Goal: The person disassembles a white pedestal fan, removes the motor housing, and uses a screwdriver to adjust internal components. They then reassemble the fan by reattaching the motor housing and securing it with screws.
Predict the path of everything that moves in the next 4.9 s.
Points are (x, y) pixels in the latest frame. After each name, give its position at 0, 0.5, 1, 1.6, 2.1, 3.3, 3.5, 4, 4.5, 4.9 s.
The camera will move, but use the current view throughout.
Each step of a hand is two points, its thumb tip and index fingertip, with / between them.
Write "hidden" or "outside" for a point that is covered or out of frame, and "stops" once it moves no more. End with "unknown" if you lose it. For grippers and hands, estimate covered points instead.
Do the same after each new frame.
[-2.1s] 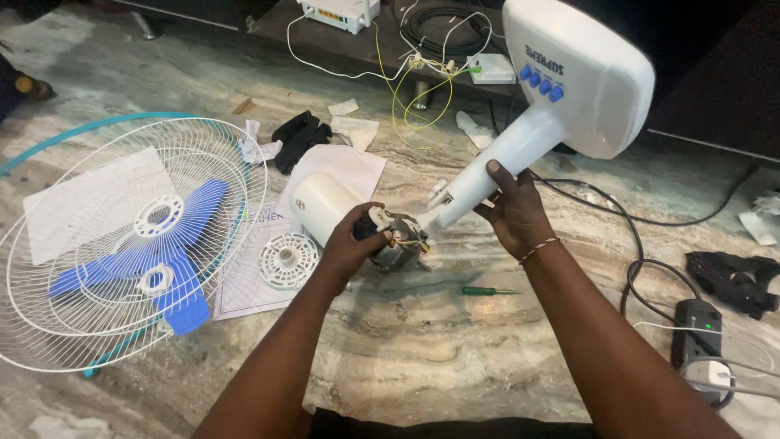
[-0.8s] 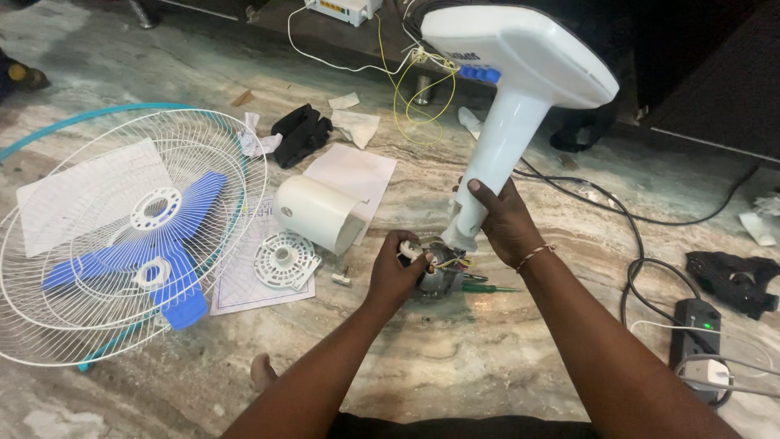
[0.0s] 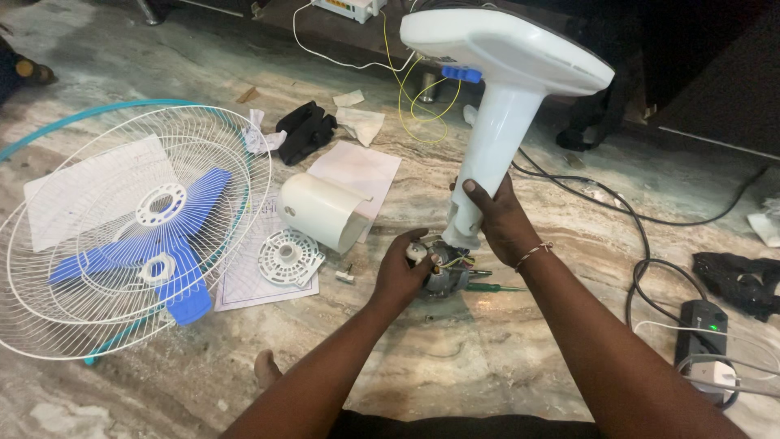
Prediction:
white fan stand with motor: (501, 132) (487, 130) (473, 129) (466, 132) (497, 126) (426, 135) (431, 143) (446, 150) (439, 151) (425, 154)
left hand: (435, 259)/(425, 233) (417, 241)/(415, 240) (420, 250)/(407, 238) (430, 257)/(399, 228) (445, 267)/(412, 227) (417, 249)/(420, 249) (421, 254)/(425, 254) (400, 247)/(406, 250) (400, 289)/(402, 287) (404, 254)/(406, 263)
right hand: (466, 183)/(476, 166) (464, 179)/(469, 164) (458, 191)/(457, 181) (458, 192)/(451, 183) (490, 187)/(467, 185) (439, 196)/(438, 184) (444, 198)/(442, 189) (454, 198)/(453, 184) (454, 201)/(453, 182) (448, 205)/(447, 186)

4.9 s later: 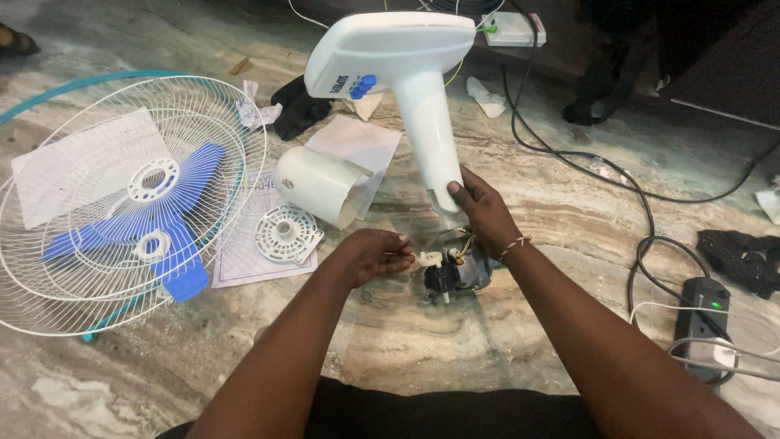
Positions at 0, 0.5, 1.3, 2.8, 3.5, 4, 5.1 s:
white fan stand with motor: (427, 132) (419, 133) (417, 133) (426, 130) (447, 126) (481, 118) (501, 122)
left hand: (404, 234)/(406, 244) (414, 248)/(414, 255) (415, 246)/(411, 254) (422, 243)/(420, 254) (428, 238)/(426, 247) (417, 223)/(420, 232) (413, 212)/(404, 218)
right hand: (450, 185)/(449, 165) (444, 189)/(446, 167) (445, 188)/(444, 168) (451, 185)/(450, 166) (465, 178)/(463, 159) (479, 177)/(481, 148) (495, 176)/(496, 155)

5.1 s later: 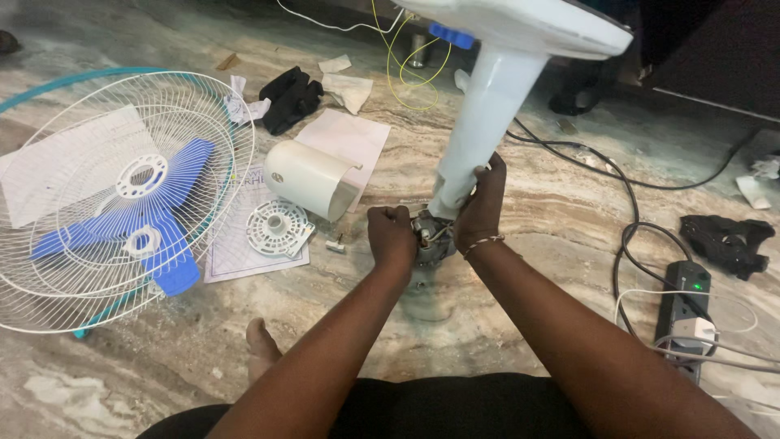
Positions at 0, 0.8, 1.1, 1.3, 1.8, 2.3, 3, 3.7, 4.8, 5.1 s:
white fan stand with motor: (487, 116) (491, 106) (454, 105) (479, 108) (551, 137) (539, 104) (506, 139) (504, 138) (514, 144) (516, 143)
left hand: (404, 207)/(395, 213) (402, 199)/(391, 201) (391, 205)/(383, 208) (398, 201)/(389, 203) (422, 206)/(408, 200) (428, 210)/(418, 198) (432, 224)/(411, 200) (438, 216)/(423, 218) (441, 213)/(428, 213) (441, 215)/(427, 213)
right hand: (483, 169)/(483, 149) (502, 151)/(476, 153) (470, 153)/(468, 145) (466, 162)/(491, 156) (422, 208)/(425, 202) (438, 207)/(434, 201) (435, 213)/(434, 209) (434, 205)/(433, 201) (440, 203)/(438, 199) (441, 202)/(438, 200)

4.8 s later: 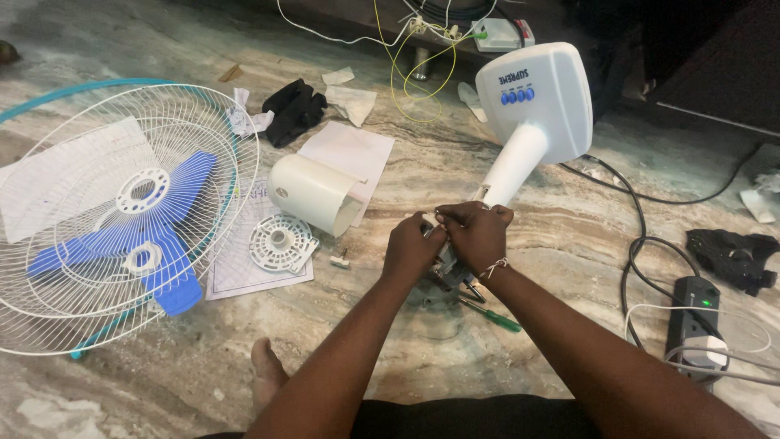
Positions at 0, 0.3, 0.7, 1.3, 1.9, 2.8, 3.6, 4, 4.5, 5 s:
white fan stand with motor: (518, 159) (520, 157) (530, 158) (554, 159) (564, 193) (571, 195) (575, 199) (581, 192) (587, 187) (591, 185)
green-handled screwdriver: (494, 316) (494, 316) (494, 316) (494, 316) (494, 316) (494, 316) (485, 305) (555, 220) (542, 201) (531, 207)
left hand: (443, 227)/(429, 227) (442, 229)/(428, 227) (447, 230)/(432, 225) (451, 215)/(436, 182) (461, 235)/(453, 193) (474, 242)/(477, 215) (474, 226)/(471, 215) stops
right hand: (441, 217)/(440, 213) (443, 216)/(440, 214) (447, 213)/(447, 210) (453, 198)/(454, 191) (466, 216)/(465, 206) (480, 229)/(473, 216) (486, 308)/(487, 295) (552, 226)/(550, 214) (528, 205)/(525, 190) (521, 210)/(518, 197)

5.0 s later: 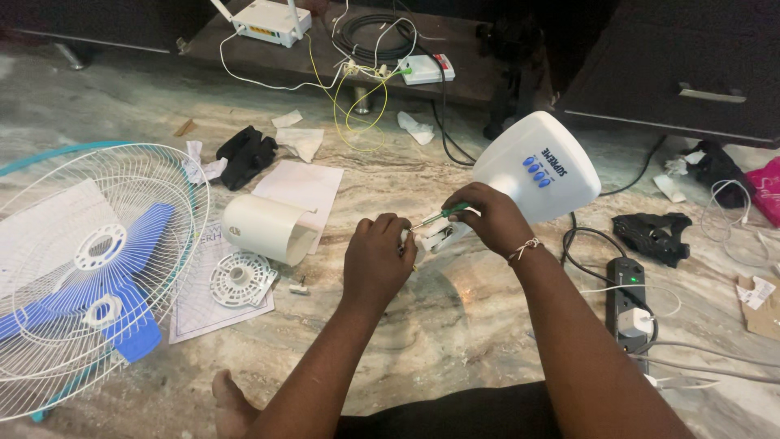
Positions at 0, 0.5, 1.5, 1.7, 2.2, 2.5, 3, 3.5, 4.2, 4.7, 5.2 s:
white fan stand with motor: (500, 189) (501, 188) (501, 189) (502, 189) (499, 192) (498, 191) (496, 194) (496, 196) (501, 205) (508, 211) (502, 210)
green-handled screwdriver: (442, 215) (442, 216) (440, 218) (440, 217) (431, 220) (430, 218) (426, 219) (422, 221) (421, 224) stops
left hand: (410, 237)/(406, 228) (410, 236)/(406, 227) (410, 237)/(406, 230) (410, 239)/(406, 230) (397, 242)/(394, 229) (397, 241)/(393, 228) (395, 241)/(392, 229) (392, 241)/(388, 227) stops
right hand: (452, 219)/(447, 208) (451, 219)/(445, 209) (448, 221)/(444, 211) (446, 221)/(443, 210) (436, 225)/(432, 214) (435, 225)/(432, 213) (432, 219)/(427, 215) (431, 216)/(428, 216) (422, 226)/(425, 221) (425, 233)/(433, 227) (424, 225)/(424, 225)

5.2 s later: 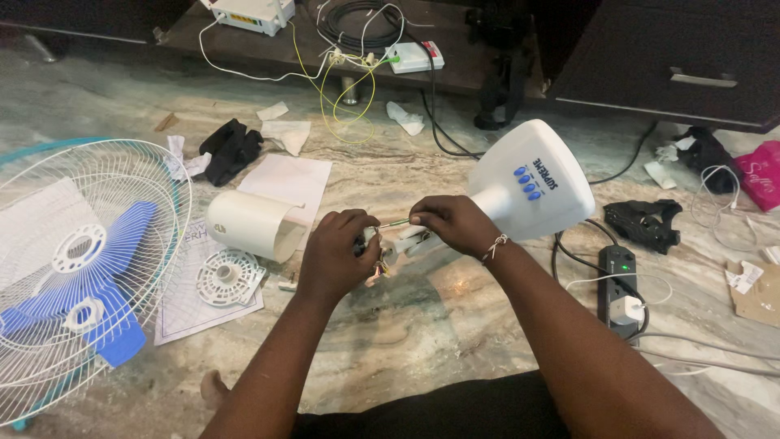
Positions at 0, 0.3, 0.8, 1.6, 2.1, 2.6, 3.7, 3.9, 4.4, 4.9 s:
white fan stand with motor: (490, 202) (488, 201) (489, 202) (494, 216) (493, 217) (497, 217) (497, 218) stops
left hand: (377, 240)/(374, 224) (377, 242)/(376, 224) (375, 243)/(365, 212) (374, 246)/(358, 216) (377, 245)/(361, 218) (378, 245)/(369, 218) stops

